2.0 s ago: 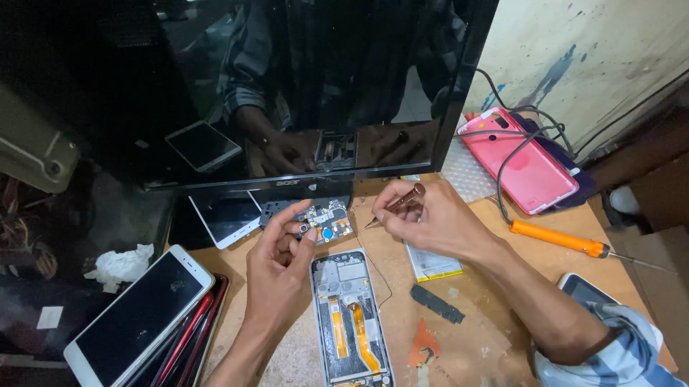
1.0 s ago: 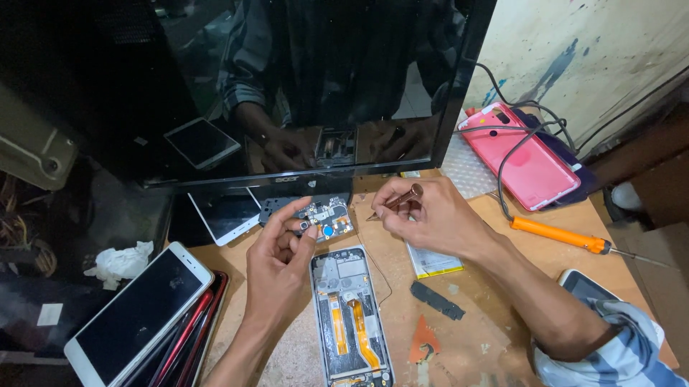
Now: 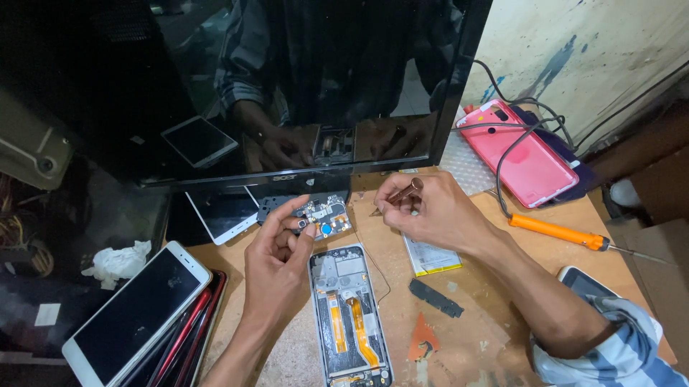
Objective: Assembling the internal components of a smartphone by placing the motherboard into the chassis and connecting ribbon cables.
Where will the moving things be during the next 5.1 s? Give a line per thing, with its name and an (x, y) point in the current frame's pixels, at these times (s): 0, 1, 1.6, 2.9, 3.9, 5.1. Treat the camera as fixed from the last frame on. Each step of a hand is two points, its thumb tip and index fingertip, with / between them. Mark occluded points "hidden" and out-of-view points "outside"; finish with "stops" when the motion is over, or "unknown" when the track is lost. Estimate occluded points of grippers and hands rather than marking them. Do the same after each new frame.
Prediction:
copper precision screwdriver: (397, 198) (399, 198) (399, 196) (396, 200) (396, 200) (380, 235)
right hand: (385, 211)/(377, 210) (384, 211)/(379, 211) (385, 210)/(379, 208) (381, 212)/(375, 209) (383, 213)/(377, 211) (386, 220)/(387, 229)

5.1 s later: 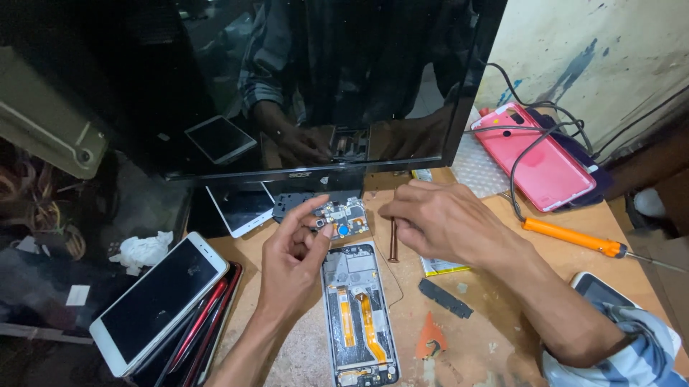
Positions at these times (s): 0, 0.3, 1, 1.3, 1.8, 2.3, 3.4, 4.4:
phone motherboard with blue disc: (341, 219) (348, 225) (346, 223) (347, 222) (345, 227) (343, 233) (348, 243) (348, 266)
tiny camera module: hidden hidden hidden (325, 220) (320, 221) (290, 270) (295, 268) hidden
left hand: (327, 233)/(326, 198) (336, 239)/(333, 204) (317, 226)/(317, 197) (325, 231)/(329, 218) (320, 227)/(328, 220) (285, 230)/(291, 214) (296, 275)/(295, 258) (321, 292)/(323, 260)
right hand: (400, 220)/(401, 229) (369, 248)/(358, 186) (366, 241)/(358, 199) (364, 240)/(358, 198) (360, 243)/(353, 204) (361, 250)/(354, 207) (366, 262)/(354, 219) (368, 285)/(357, 246)

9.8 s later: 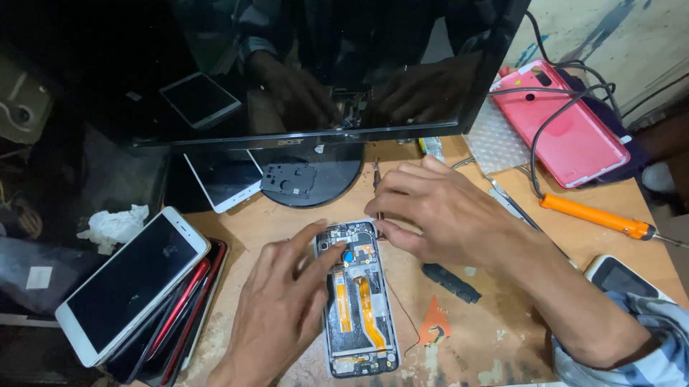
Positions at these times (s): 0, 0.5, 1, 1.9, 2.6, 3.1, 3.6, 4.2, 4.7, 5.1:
thin antenna wire: (401, 304) (401, 304) (401, 304) (401, 304) (396, 297) (395, 298) (394, 305) (393, 314) stops
left hand: (324, 289)/(341, 242) (369, 292)/(371, 243) (371, 283)/(374, 235) (369, 285)/(373, 236) (357, 274)/(369, 235) (356, 262)/(369, 230) (349, 262)/(373, 234) (354, 260)/(379, 237) (362, 266)/(381, 242) (365, 276)/(381, 248)
right hand: (377, 224)/(374, 215) (379, 228)/(375, 219) (377, 224)/(379, 218) (379, 215)/(380, 210) (404, 302)/(408, 288) (419, 293)/(404, 294) (419, 310)/(406, 302) (418, 318)/(400, 306) (408, 313)/(400, 297) (401, 324)/(394, 301)

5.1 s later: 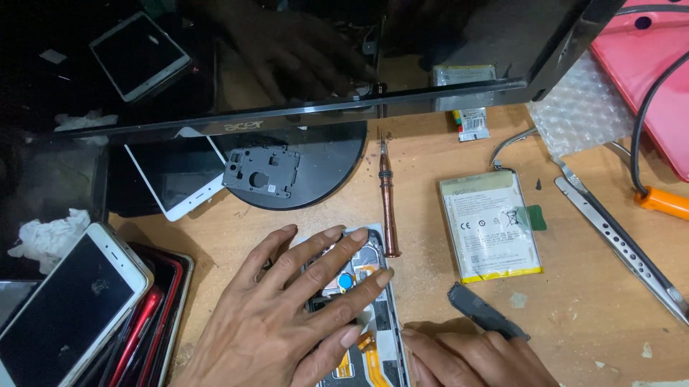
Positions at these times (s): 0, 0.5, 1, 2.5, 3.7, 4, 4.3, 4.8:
left hand: (361, 328)/(386, 275) (329, 338)/(386, 285) (391, 340)/(383, 293) (401, 374)/(383, 305) (413, 386)/(390, 295) (408, 385)/(387, 300) outside/(385, 300) outside/(386, 298)
right hand: (414, 354)/(406, 327) (412, 377)/(405, 335) outside/(401, 355) outside outside outside outside outside

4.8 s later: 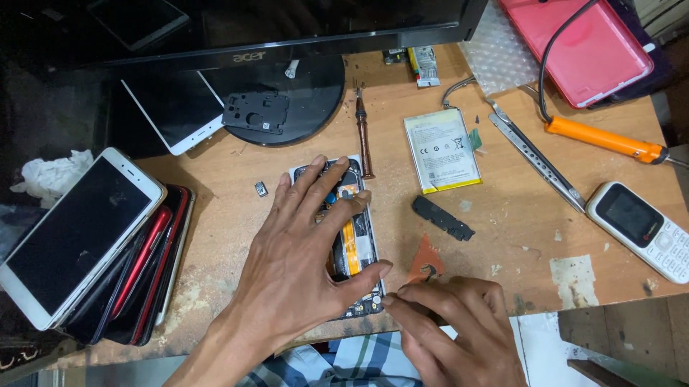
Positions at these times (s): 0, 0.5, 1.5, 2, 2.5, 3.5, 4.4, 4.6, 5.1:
left hand: (388, 267)/(367, 204) (386, 265)/(358, 174) (343, 333)/(343, 309) (344, 338)/(348, 311) (351, 341)/(353, 301) (350, 339)/(350, 305) (342, 302)/(336, 286) (352, 302)/(355, 276) (350, 355)/(333, 359)
right hand: (406, 318)/(386, 302) (397, 315)/(383, 300) (381, 297)/(373, 289) (380, 299)/(370, 287) (381, 295)/(371, 288) (383, 310)/(370, 288) (385, 299)/(369, 283) (387, 302)/(371, 283) (385, 300)/(375, 288)

